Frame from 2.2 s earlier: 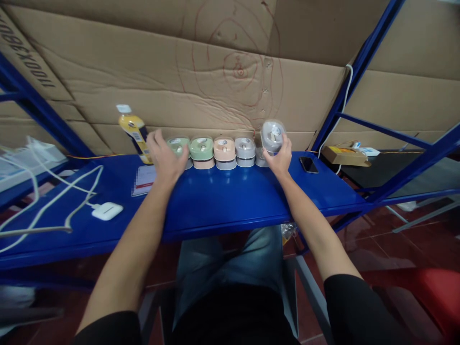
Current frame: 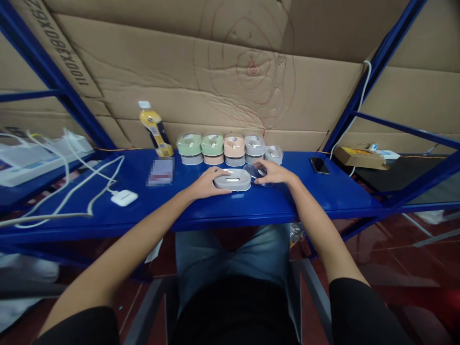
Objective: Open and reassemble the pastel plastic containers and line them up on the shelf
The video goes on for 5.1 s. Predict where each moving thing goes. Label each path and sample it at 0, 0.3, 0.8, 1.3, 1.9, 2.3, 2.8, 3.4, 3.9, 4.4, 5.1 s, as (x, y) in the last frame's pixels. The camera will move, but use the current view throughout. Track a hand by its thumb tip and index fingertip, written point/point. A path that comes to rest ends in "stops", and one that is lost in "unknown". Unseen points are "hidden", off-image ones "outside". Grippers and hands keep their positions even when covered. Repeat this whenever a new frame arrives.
grey plastic container: (233, 180) (232, 179) (223, 169) (228, 173) (233, 180) (234, 180) (276, 182) (289, 154) stops
grey plastic container: (273, 153) (273, 153) (273, 153) (273, 153) (273, 153) (273, 153) (273, 153) (273, 153) (270, 158) (259, 187) (227, 179)
clear plastic lid: (257, 172) (262, 172) (260, 173) (261, 164) (236, 175) (237, 176) hidden hidden hidden hidden hidden
left hand: (232, 192)/(232, 175) (231, 188)/(232, 179) (223, 176)/(220, 171) (227, 180)/(227, 165) (236, 193)/(232, 163) (236, 196)/(232, 163) (233, 190)/(230, 169) (232, 188)/(231, 171) (232, 188)/(230, 173) (234, 198)/(233, 170) (232, 190)/(231, 173)
right hand: (254, 183)/(251, 165) (258, 180)/(258, 166) (259, 185)/(257, 169) (258, 175)/(258, 156) (235, 188)/(228, 167) (235, 190)/(228, 169) (276, 190)/(281, 172) (294, 153)/(300, 152) (270, 172)/(271, 156) (249, 189)/(254, 167) (243, 179)/(243, 161)

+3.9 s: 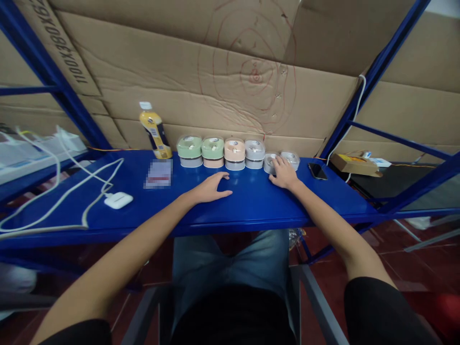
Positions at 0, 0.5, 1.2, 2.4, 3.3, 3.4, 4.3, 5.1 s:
grey plastic container: (272, 163) (263, 192) (230, 184) (234, 183) (269, 180) (275, 174) (269, 160) (269, 160)
grey plastic container: (254, 149) (254, 149) (254, 149) (254, 149) (254, 149) (254, 149) (253, 149) (235, 174)
left hand: (233, 192)/(231, 177) (234, 203)/(234, 174) (233, 194)/(232, 178) (236, 193)/(231, 166) (233, 190)/(230, 171) (233, 189)/(230, 172) (233, 190)/(231, 176) (229, 182)/(229, 166)
right hand: (270, 177)/(271, 161) (250, 193)/(254, 171) (244, 184)/(243, 165) (245, 185)/(241, 164) (270, 186)/(275, 173) (274, 180)/(283, 170) (249, 153)/(263, 146) (247, 180)/(241, 165)

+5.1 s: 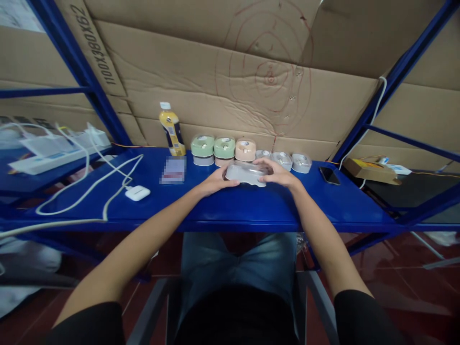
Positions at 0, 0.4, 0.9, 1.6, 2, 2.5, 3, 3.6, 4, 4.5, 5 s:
grey plastic container: (246, 173) (246, 182) (244, 183) (232, 172) (242, 181) (244, 183) (259, 188) (300, 153) stops
grey plastic container: (264, 156) (264, 156) (264, 156) (264, 156) (264, 156) (264, 156) (264, 156) (264, 156) (264, 156) (260, 170) (241, 183)
clear plastic lid: hidden (247, 179) (250, 172) (269, 175) (267, 167) (246, 178) hidden hidden hidden hidden hidden
left hand: (240, 182)/(240, 165) (241, 195)/(240, 171) (242, 195)/(241, 169) (232, 177)/(229, 174) (242, 190)/(239, 164) (245, 197)/(242, 166) (243, 192)/(239, 169) (242, 190)/(240, 172) (243, 190)/(240, 173) (243, 191)/(240, 173) (243, 200)/(242, 168)
right hand: (258, 180)/(251, 165) (254, 196)/(247, 171) (249, 184)/(248, 165) (271, 188)/(269, 170) (259, 180)/(259, 158) (245, 194)/(240, 172) (261, 202)/(261, 175) (294, 154)/(309, 151) (278, 152)/(284, 143) (256, 178)/(264, 168) (239, 196)/(240, 171)

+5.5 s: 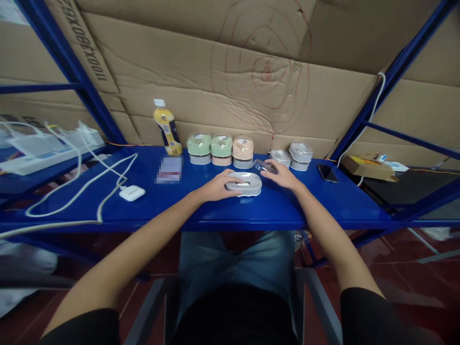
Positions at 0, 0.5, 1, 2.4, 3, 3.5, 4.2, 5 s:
grey plastic container: (244, 183) (234, 172) (243, 179) (242, 184) (279, 148) (279, 150) stops
peach plastic container: (243, 148) (243, 148) (243, 148) (243, 148) (243, 148) (243, 148) (242, 149) (240, 179)
clear plastic lid: (265, 168) (267, 174) (260, 172) (242, 181) hidden hidden hidden hidden
left hand: (242, 193)/(244, 183) (233, 178)/(230, 174) (243, 191)/(241, 166) (242, 200)/(241, 168) (240, 187)/(237, 167) (240, 186)/(237, 171) (240, 186)/(237, 173) (238, 183)/(236, 166)
right hand: (259, 173)/(261, 164) (265, 183)/(265, 168) (257, 183)/(254, 163) (240, 199)/(236, 173) (274, 156)/(286, 142) (272, 152)/(283, 145) (246, 158)/(243, 146) (251, 188)/(244, 169)

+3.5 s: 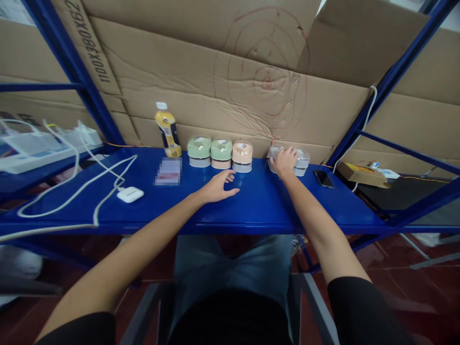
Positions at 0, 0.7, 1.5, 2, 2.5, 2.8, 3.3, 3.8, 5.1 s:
peach plastic container: (242, 152) (242, 153) (240, 183) (244, 187) (244, 188) (243, 185) (233, 176) (244, 185) (253, 187)
clear plastic lid: hidden hidden hidden (245, 182) (263, 168) (263, 168) (264, 172) (246, 180) hidden
left hand: (239, 190)/(237, 175) (239, 190)/(237, 176) (238, 186)/(235, 170) (242, 202)/(240, 171) (242, 194)/(246, 189) (241, 189)/(242, 187) (232, 178)/(229, 181) (243, 200)/(239, 171) (240, 194)/(238, 174)
right hand: (271, 157)/(281, 150) (246, 163)/(243, 151) (250, 192)/(243, 173) (243, 194)/(242, 176) (262, 171)/(264, 170) (263, 171)/(265, 170) (261, 174)/(265, 171) (245, 194)/(244, 175) (252, 202)/(255, 176)

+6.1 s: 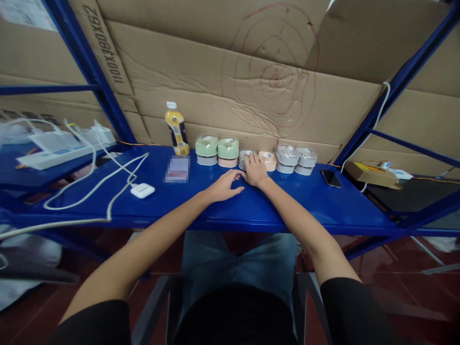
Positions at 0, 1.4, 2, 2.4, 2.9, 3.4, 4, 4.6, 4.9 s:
grey plastic container: (246, 159) (249, 183) (241, 174) (249, 182) (250, 183) (250, 184) (250, 185) (251, 178) (245, 162)
clear plastic lid: hidden (274, 169) (274, 173) (255, 176) (251, 178) (251, 179) (251, 182) hidden hidden
left hand: (243, 188)/(244, 176) (247, 192)/(248, 185) (238, 180)/(236, 177) (248, 194)/(245, 165) (247, 198)/(246, 167) (248, 198)/(246, 166) (248, 201)/(248, 167) (238, 181)/(237, 168) (237, 178)/(236, 169)
right hand: (242, 172)/(245, 157) (268, 174)/(270, 166) (270, 182)/(273, 166) (254, 190)/(250, 168) (250, 192)/(244, 171) (249, 192)/(244, 173) (248, 195)/(242, 175) (251, 192)/(255, 169) (248, 169)/(252, 161)

